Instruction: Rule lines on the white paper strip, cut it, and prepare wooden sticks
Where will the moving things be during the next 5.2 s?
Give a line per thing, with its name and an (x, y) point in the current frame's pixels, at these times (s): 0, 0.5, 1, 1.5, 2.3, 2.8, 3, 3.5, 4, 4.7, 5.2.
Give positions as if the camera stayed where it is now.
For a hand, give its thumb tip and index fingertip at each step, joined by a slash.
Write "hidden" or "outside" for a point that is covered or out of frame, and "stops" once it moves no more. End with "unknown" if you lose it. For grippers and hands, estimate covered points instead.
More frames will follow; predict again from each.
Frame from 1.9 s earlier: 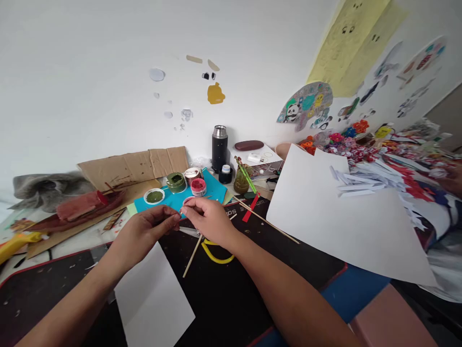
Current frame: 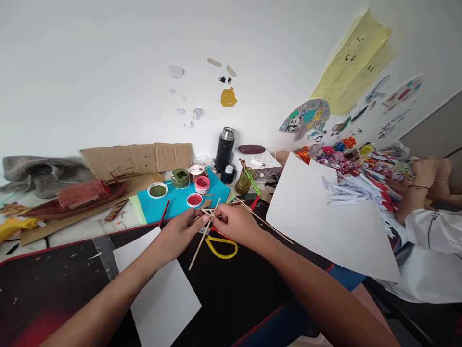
short wooden stick: (201, 214) (198, 212) (188, 210) (191, 211) (176, 200) (178, 200) (178, 198) (179, 203) (179, 208) (178, 210) hidden
short wooden stick: (209, 212) (204, 215) (208, 207) (204, 205) (190, 225) (190, 207) (193, 201) (193, 208) (194, 218) (194, 214) (194, 213)
short wooden stick: hidden hidden (206, 214) (202, 208) (191, 227) (184, 238) stops
short wooden stick: hidden hidden (213, 212) (208, 211) hidden hidden hidden hidden hidden (200, 229) (200, 229)
left hand: (215, 219)/(205, 222) (204, 205)/(196, 223) (205, 211)/(195, 214) (207, 213)/(198, 221) (181, 198)/(164, 210) (183, 201)/(167, 213) (179, 199)/(166, 212) unknown
right hand: (212, 219)/(217, 222) (203, 219)/(207, 226) (210, 212)/(211, 219) (206, 210)/(208, 219) (187, 232)/(193, 236) (184, 220)/(184, 214) (191, 207)/(190, 204) (198, 211)/(200, 221) (197, 223)/(202, 231) (199, 217)/(199, 225) (200, 217)/(200, 225)

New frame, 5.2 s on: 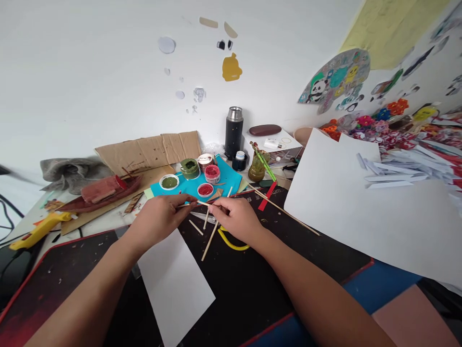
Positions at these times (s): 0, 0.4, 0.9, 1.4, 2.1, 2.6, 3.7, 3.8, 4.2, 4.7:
short wooden stick: hidden hidden hidden (192, 205) (240, 275) (180, 194) (202, 218) (200, 217) (185, 200) (183, 205)
short wooden stick: (204, 203) (203, 207) (201, 206) (202, 209) (214, 190) (204, 199) (217, 213) (214, 212) (210, 207) (205, 214)
left hand: (197, 203)/(197, 205) (194, 208)/(191, 211) (196, 209)/(191, 212) (197, 208)/(192, 210) (248, 290)/(259, 294) (201, 193)/(197, 192) (222, 225)/(218, 228) (222, 223)/(220, 228) (204, 205)/(202, 205) (203, 204)/(204, 206)
right hand: (209, 207)/(211, 215) (207, 210)/(210, 220) (206, 210)/(206, 220) (204, 207)/(206, 223) (220, 189)/(219, 207) (212, 197)/(216, 218) (213, 197)/(210, 207) (210, 199)/(208, 207) (205, 204)/(209, 211) (200, 214)/(206, 218)

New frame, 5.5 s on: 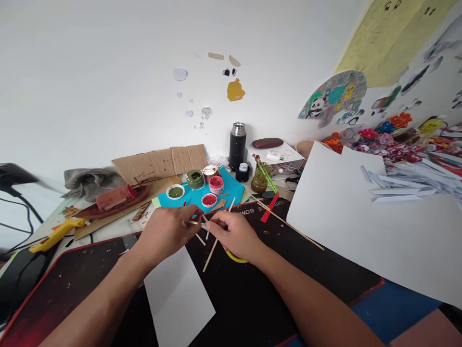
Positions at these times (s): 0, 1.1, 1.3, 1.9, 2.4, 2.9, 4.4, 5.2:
short wooden stick: (193, 221) (192, 217) (190, 220) (187, 219) (181, 214) (181, 214) (183, 219) (194, 223)
left hand: (197, 218)/(198, 219) (201, 213)/(200, 215) (202, 214)/(203, 217) (202, 218)/(201, 223) (201, 221)/(196, 226) (205, 217)/(204, 220) (198, 220)/(198, 225) (200, 227)/(190, 235)

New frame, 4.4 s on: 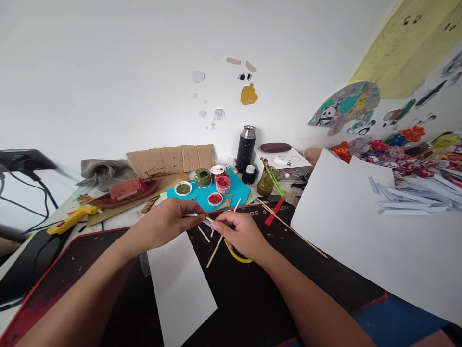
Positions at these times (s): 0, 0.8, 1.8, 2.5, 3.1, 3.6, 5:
short wooden stick: (192, 215) (201, 219) hidden (245, 292) hidden hidden hidden
short wooden stick: (210, 220) (211, 223) (215, 212) (237, 194) (217, 210) (217, 217) (219, 218)
left hand: (207, 216)/(205, 221) (206, 224)/(197, 231) (222, 212)/(210, 218) (251, 310)/(253, 314) (208, 222)/(212, 229) (207, 225)/(205, 229) (217, 215)/(211, 223)
right hand: (211, 223)/(214, 230) (212, 226)/(217, 235) (219, 210)/(217, 224) (238, 192)/(235, 206) (220, 211)/(219, 222) (221, 220)/(222, 225) (216, 216)/(217, 219)

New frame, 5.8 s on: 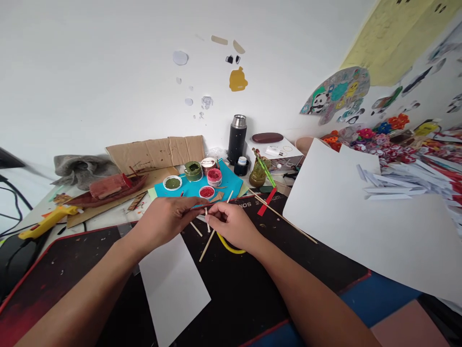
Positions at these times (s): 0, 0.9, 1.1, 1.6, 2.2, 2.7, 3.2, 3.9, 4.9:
short wooden stick: (207, 219) (204, 211) (202, 211) (205, 211) (204, 223) (203, 224) (202, 228) (209, 212) (208, 213)
left hand: (202, 210)/(206, 209) (198, 210)/(198, 211) (198, 209)/(199, 210) (203, 205)/(202, 208) (199, 212)/(201, 214) (204, 212)/(204, 216) (201, 219)/(195, 223) (205, 203)/(201, 205) (200, 200)/(199, 200)
right hand: (205, 218)/(207, 222) (208, 215)/(208, 221) (207, 215)/(208, 220) (203, 214)/(205, 219) (195, 223)/(205, 229) (194, 225)/(204, 231) (193, 229)/(201, 236) (206, 208)/(204, 215) (204, 209)/(204, 218)

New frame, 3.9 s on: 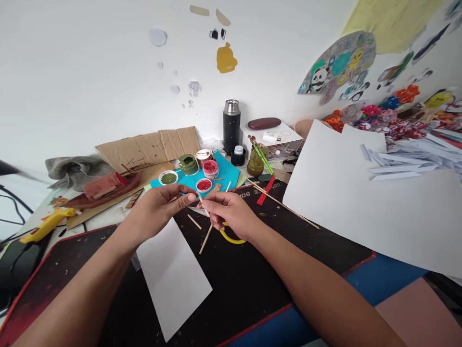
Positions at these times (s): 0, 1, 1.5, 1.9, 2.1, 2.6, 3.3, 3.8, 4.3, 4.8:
short wooden stick: (185, 196) hidden hidden hidden hidden hidden hidden (201, 214) hidden hidden
short wooden stick: (204, 205) (203, 207) (201, 215) (201, 212) (200, 209) (198, 209) (217, 193) (213, 196) (207, 197) (200, 202)
left hand: (198, 197)/(197, 198) (193, 193)/(194, 194) (192, 203)/(197, 204) (191, 206)/(193, 208) (194, 203)/(196, 208) (198, 206)/(193, 209) (217, 254)/(219, 257) (217, 214)/(213, 221) (196, 196)/(196, 208) (193, 201)/(190, 213)
right hand: (199, 202)/(200, 209) (197, 203)/(200, 211) (192, 214)/(199, 219) (196, 212)/(198, 222) (198, 212)/(199, 220) (194, 214)/(196, 220) (213, 184)/(212, 195) (210, 189)/(209, 198) (205, 198)/(203, 198) (204, 204)/(202, 204)

